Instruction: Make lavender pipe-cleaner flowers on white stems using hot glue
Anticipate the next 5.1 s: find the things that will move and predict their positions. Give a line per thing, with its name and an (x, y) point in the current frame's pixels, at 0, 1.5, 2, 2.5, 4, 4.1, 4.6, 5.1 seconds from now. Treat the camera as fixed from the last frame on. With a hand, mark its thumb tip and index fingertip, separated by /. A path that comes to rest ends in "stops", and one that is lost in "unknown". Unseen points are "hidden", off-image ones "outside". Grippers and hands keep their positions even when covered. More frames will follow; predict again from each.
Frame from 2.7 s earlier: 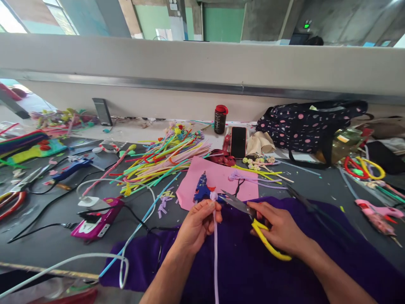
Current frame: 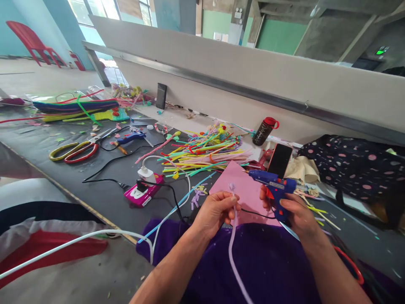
lavender pipe-cleaner flower with long stem: (232, 241) (225, 236) (224, 236) (224, 236) (222, 237) stops
blue hot glue gun: (276, 186) (267, 208) (266, 211) hidden (267, 210) stops
right hand: (279, 198)/(261, 194) (271, 230)/(269, 231) (269, 232)/(271, 233) unknown

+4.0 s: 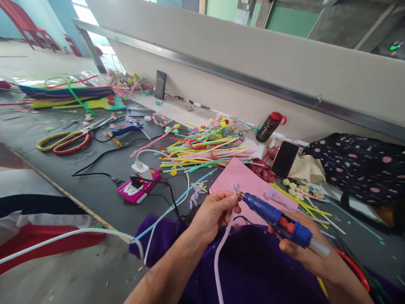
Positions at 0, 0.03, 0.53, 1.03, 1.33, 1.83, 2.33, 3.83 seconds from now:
lavender pipe-cleaner flower with long stem: (222, 242) (222, 242) (221, 243) (221, 243) (221, 242) (220, 243) (222, 248) (220, 271)
blue hot glue gun: (278, 220) (278, 219) (278, 220) (279, 219) (278, 219) (279, 219) (280, 202) (247, 192)
left hand: (238, 196)/(240, 201) (238, 196)/(240, 201) (238, 196)/(240, 201) (238, 196)/(240, 201) (237, 196)/(240, 201) (237, 197)/(240, 201) (241, 204)/(242, 209) (245, 234)/(252, 238)
right hand: (278, 245)/(275, 241) (279, 245)/(276, 241) (280, 245)/(276, 242) (280, 244)/(276, 241) (280, 244)/(276, 240) (282, 243)/(277, 241) (271, 219)/(275, 211) (202, 196)/(203, 196)

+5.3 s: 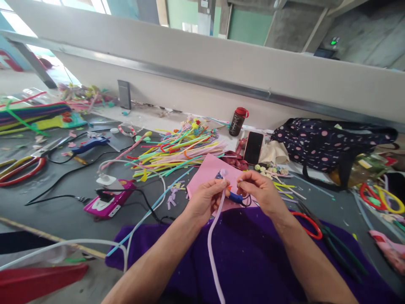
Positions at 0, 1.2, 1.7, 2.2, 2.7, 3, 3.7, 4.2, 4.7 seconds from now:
lavender pipe-cleaner flower with long stem: (211, 230) (220, 224) (220, 227) (218, 228) (218, 229) (217, 230) (217, 230) (217, 227) (208, 228)
short lavender pipe-cleaner piece: (240, 181) (229, 186) (230, 188) (231, 189) (230, 190) (230, 191) (229, 193) (226, 188) (233, 189)
left hand: (227, 183)/(229, 186) (229, 187)/(230, 197) (229, 188)/(227, 196) (229, 189)/(228, 197) (229, 190)/(227, 197) (229, 190)/(227, 198) (229, 191)/(226, 197) (228, 190)/(226, 197) (230, 194)/(232, 200)
right hand: (239, 183)/(238, 183) (234, 190)/(231, 186) (233, 188)/(233, 192) (233, 188)/(233, 193) (233, 190)/(235, 195) (233, 190)/(234, 195) (233, 192)/(234, 196) (232, 192)/(230, 193) (244, 186)/(242, 189)

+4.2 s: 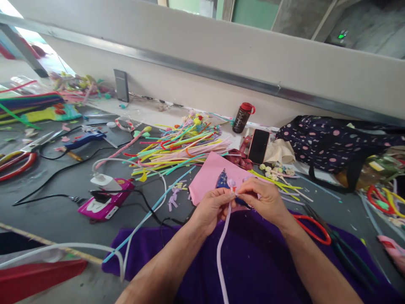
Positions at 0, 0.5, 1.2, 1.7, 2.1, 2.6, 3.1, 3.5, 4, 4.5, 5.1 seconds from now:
lavender pipe-cleaner flower with long stem: (223, 235) (214, 235) (206, 237) (204, 239) (200, 237) (198, 237) (196, 236) (195, 234) (195, 235) (216, 233) (220, 233)
short lavender pipe-cleaner piece: (234, 192) (241, 192) (244, 199) (243, 200) (243, 200) (244, 201) (242, 199) (241, 197) (241, 197) (236, 193) (237, 191)
left hand: (236, 193)/(233, 201) (237, 198)/(239, 204) (240, 205)/(243, 214) (240, 205)/(243, 215) (240, 205)/(243, 215) (239, 205)/(242, 215) (237, 203)/(240, 212) (236, 202)/(239, 210) (236, 202)/(239, 211) (236, 193)/(238, 201) (239, 196)/(239, 205)
right hand: (239, 196)/(238, 197) (253, 190)/(251, 193) (251, 197)/(247, 200) (250, 197)/(245, 201) (250, 197)/(245, 202) (249, 198)/(246, 204) (257, 191)/(247, 188) (257, 196)/(242, 190) (253, 198)/(238, 191) (249, 186)/(247, 182) (240, 193)/(242, 198)

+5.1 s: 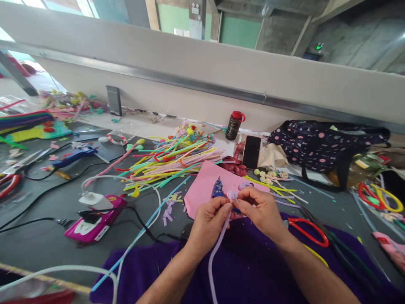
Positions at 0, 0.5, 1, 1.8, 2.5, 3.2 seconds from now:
lavender pipe-cleaner flower with long stem: (216, 246) (209, 251) (211, 248) stops
right hand: (234, 201)/(237, 206) (234, 202)/(236, 208) (233, 202)/(236, 208) (241, 196)/(240, 199) (242, 195)/(238, 195) (241, 197)/(237, 196)

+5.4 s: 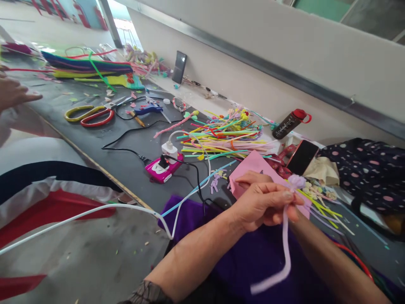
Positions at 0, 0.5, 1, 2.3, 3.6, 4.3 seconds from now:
lavender pipe-cleaner flower with long stem: (286, 249) (283, 249) (284, 233) (298, 235) (295, 238) (297, 242)
short lavender pipe-cleaner piece: (294, 187) (296, 194) (292, 184) (282, 187) (289, 195) (292, 197)
short lavender pipe-cleaner piece: hidden hidden hidden (307, 190) (294, 205) (296, 208)
left hand: (296, 197)/(305, 205) (296, 203)/(311, 213) (291, 191)/(296, 200) (290, 198)/(286, 203) (298, 206)/(290, 211) (299, 210)/(292, 212)
right hand: (252, 188)/(250, 197) (219, 185)/(216, 189) (269, 187)/(265, 188) (307, 197)/(307, 203) (299, 206)/(293, 208) (301, 208)/(296, 211)

